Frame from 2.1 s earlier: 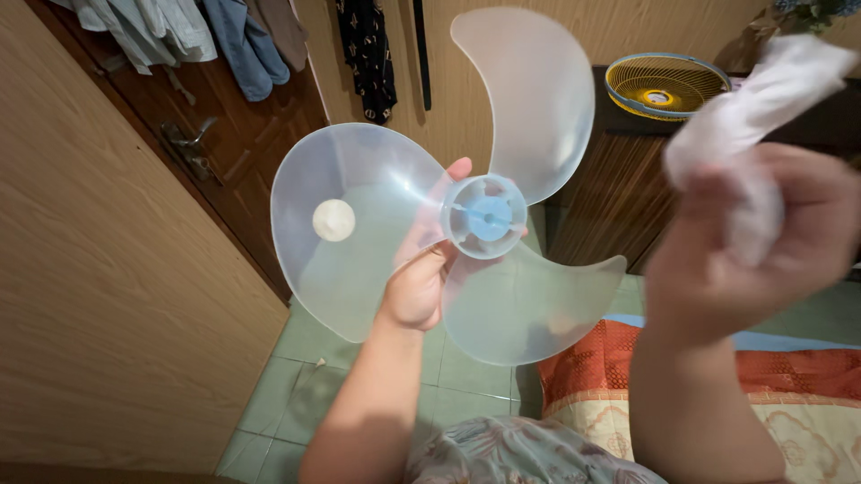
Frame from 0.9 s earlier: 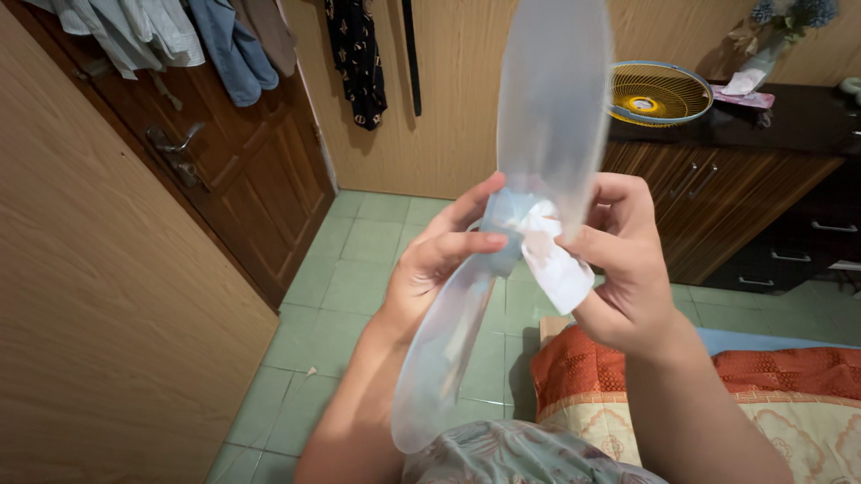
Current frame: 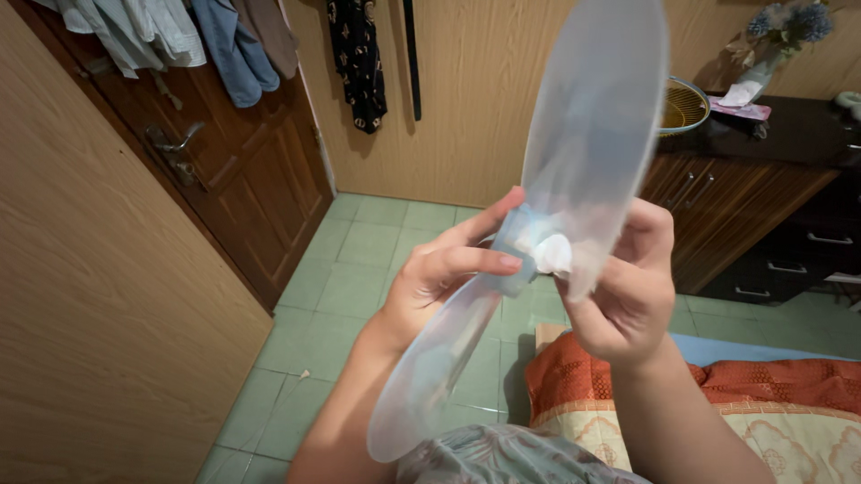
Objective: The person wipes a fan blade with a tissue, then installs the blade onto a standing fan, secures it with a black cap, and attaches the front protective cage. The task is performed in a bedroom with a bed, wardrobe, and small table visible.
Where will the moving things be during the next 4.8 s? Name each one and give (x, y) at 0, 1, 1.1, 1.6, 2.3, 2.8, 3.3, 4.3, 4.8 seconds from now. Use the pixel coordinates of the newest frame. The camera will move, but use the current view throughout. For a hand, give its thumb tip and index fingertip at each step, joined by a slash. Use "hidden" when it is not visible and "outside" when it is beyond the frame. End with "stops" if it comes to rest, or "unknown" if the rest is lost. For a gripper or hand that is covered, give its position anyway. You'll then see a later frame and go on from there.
translucent plastic fan blade: (525, 243) (522, 238) (518, 237) (515, 241) (445, 263) (265, 395) outside hidden hidden
crumpled white tissue: (549, 253) (549, 247) (543, 248) (525, 241) (458, 252) (293, 349) outside outside outside
left hand: (501, 295)/(509, 279) (500, 280)/(510, 277) (496, 284)/(509, 272) (498, 287)/(515, 264) (448, 315)/(454, 291) (293, 438)/(252, 425) outside unknown
right hand: (561, 273)/(559, 256) (558, 266)/(565, 247) (558, 275)/(580, 240) (538, 258)/(533, 244) (474, 248)/(465, 254) (308, 353)/(297, 347) outside outside unknown

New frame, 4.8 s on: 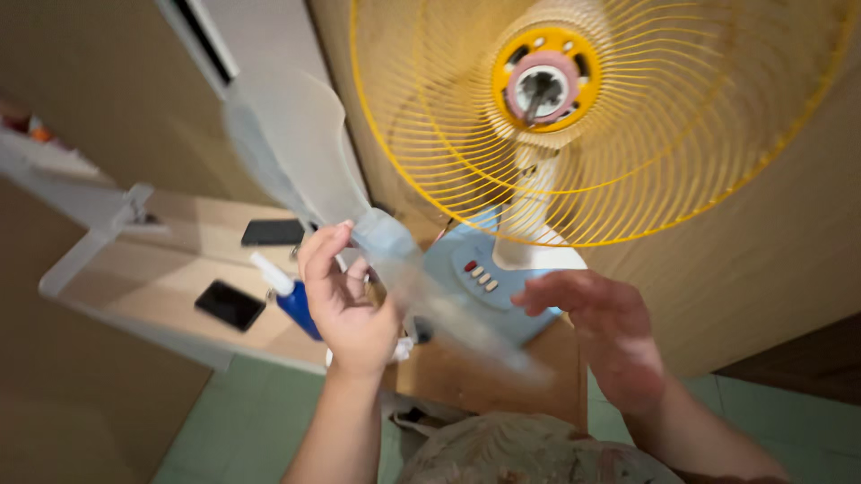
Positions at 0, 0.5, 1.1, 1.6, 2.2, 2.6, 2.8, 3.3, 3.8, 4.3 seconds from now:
translucent plastic fan blade: (385, 245) (592, 159) (596, 136) (598, 134) (609, 126) (600, 128) (615, 135) (639, 125) (660, 119) (648, 124)
left hand: (413, 274)/(344, 231) (638, 196)/(591, 134) (642, 170)/(606, 115) (645, 168)/(614, 110) (600, 169)/(645, 99) (621, 154)/(627, 100) (612, 177)/(611, 130) (599, 209)/(644, 182) (601, 216)/(631, 198) (601, 207)/(627, 190)
right hand: (642, 377)/(583, 286) (716, 231)/(735, 229) (695, 195)/(704, 190) (692, 198)/(701, 193) (680, 225)/(754, 172) (608, 253)/(603, 245) (640, 255)/(637, 256) (678, 248)/(729, 187) (734, 237)/(810, 184) (639, 287)/(639, 262)

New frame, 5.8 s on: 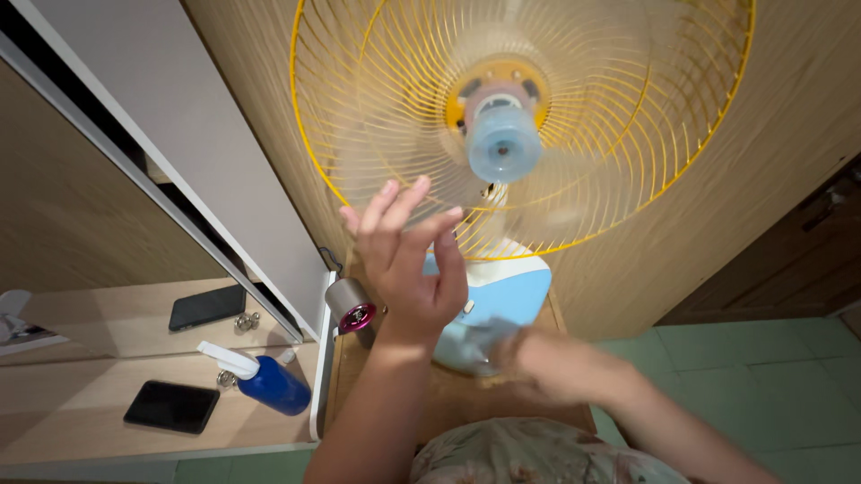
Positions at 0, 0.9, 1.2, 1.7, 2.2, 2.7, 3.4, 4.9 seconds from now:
translucent plastic fan blade: (504, 144) (495, 141) (487, 138) (459, 141) (481, 143) (495, 138) (496, 146) (497, 150)
left hand: (445, 230)/(457, 214) (439, 231)/(454, 212) (437, 229)/(449, 209) (456, 233)/(439, 174) (422, 239)/(413, 195) (454, 232)/(449, 187) (493, 225)/(474, 161) (495, 232)/(410, 168)
right hand: (500, 375)/(484, 360) (495, 359)/(469, 332) (578, 248)/(590, 206) (539, 163)/(570, 78) (557, 438)/(526, 423) (569, 292)/(558, 248) (526, 252)/(538, 173) (514, 310)/(507, 316)

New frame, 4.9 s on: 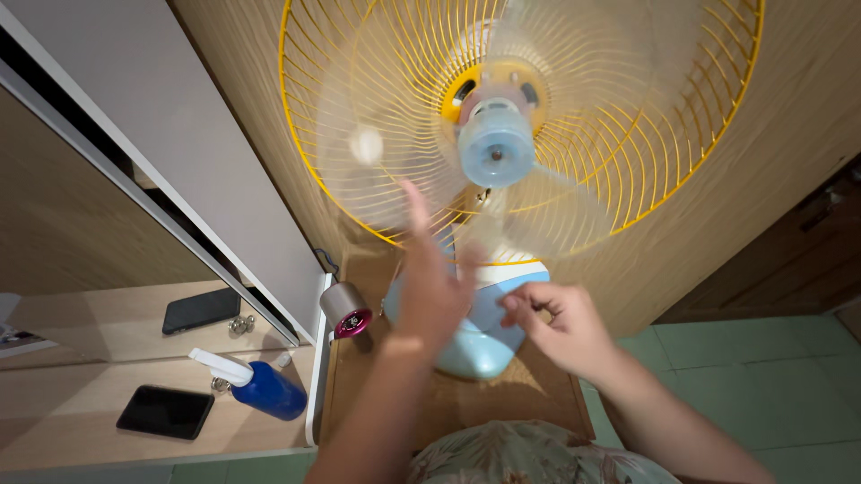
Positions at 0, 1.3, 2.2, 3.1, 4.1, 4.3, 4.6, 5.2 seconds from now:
translucent plastic fan blade: (496, 147) (508, 144) (474, 140) (479, 144) (490, 140) (486, 142) (471, 144) (462, 149)
left hand: (491, 231)/(406, 163) (426, 176)/(405, 105) (277, 215)/(242, 185) (344, 214)/(331, 185) (351, 214)/(333, 181) (349, 215)/(329, 180) (337, 221)/(316, 188) (323, 222)/(303, 188)
right hand: (509, 310)/(503, 315) (522, 301)/(514, 235) (560, 256)/(644, 189) (499, 306)/(502, 232) (546, 276)/(565, 241) (471, 347)/(451, 316) (456, 257)/(475, 193) (418, 248)/(419, 197)

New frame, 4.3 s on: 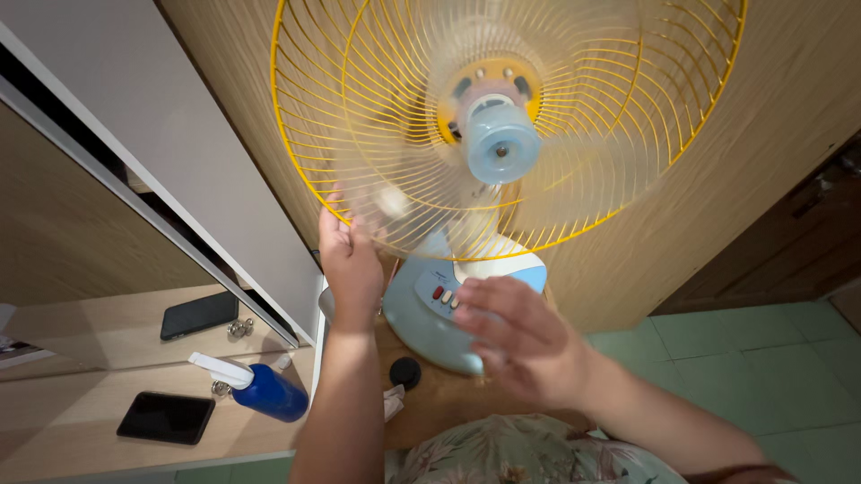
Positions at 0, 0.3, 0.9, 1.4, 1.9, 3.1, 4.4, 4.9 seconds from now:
translucent plastic fan blade: (500, 144) (484, 152) (481, 154) (479, 146) (474, 151) (482, 158) (481, 164) (469, 157)
left hand: (361, 217)/(340, 182) (349, 223)/(328, 191) (335, 224)/(315, 190) (335, 223)/(311, 189) (334, 229)/(312, 193) (334, 230)/(310, 196) (331, 233)/(309, 198) (325, 235)/(301, 199)
right hand: (485, 347)/(467, 316) (470, 258)/(491, 194) (433, 249)/(434, 198) (423, 248)/(434, 203) (423, 200)/(471, 92) (456, 248)/(436, 200) (526, 139)/(542, 109) (433, 258)/(459, 256)

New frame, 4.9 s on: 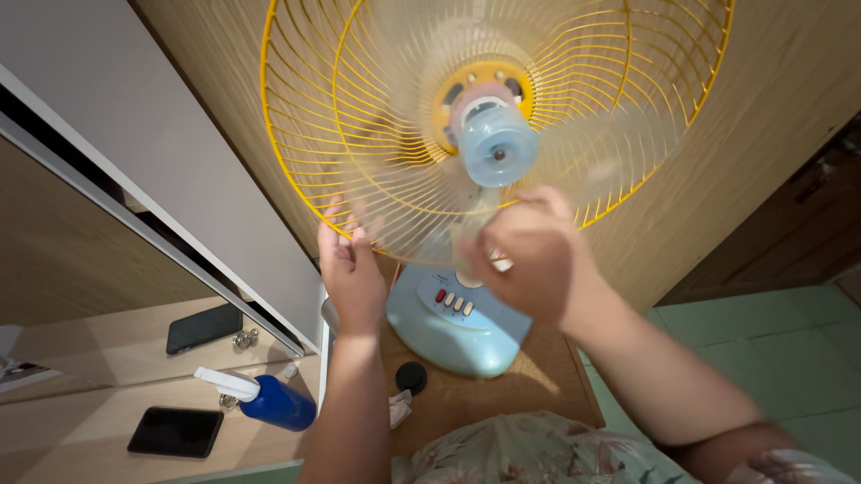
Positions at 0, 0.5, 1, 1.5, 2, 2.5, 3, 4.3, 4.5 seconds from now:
translucent plastic fan blade: (498, 147) (502, 140) (502, 139) (508, 140) (512, 133) stops
round black cap: (410, 378) (410, 378) (410, 378) (410, 378) (410, 378) (410, 378) (417, 340) (557, 146) (541, 138)
left hand: (360, 231)/(338, 197) (359, 223)/(341, 189) (358, 230)/(338, 194) (360, 232)/(336, 199) outside/(488, 471) outside (491, 475)/(498, 476) (394, 221)/(370, 188) (381, 223)/(355, 189)
right hand: (462, 251)/(488, 249) (487, 172)/(527, 109) (505, 174)/(507, 115) (466, 181)/(530, 132) (515, 195)/(546, 197) (445, 353)/(431, 326) (442, 355)/(431, 323) (532, 176)/(558, 133) (494, 165)/(522, 120)

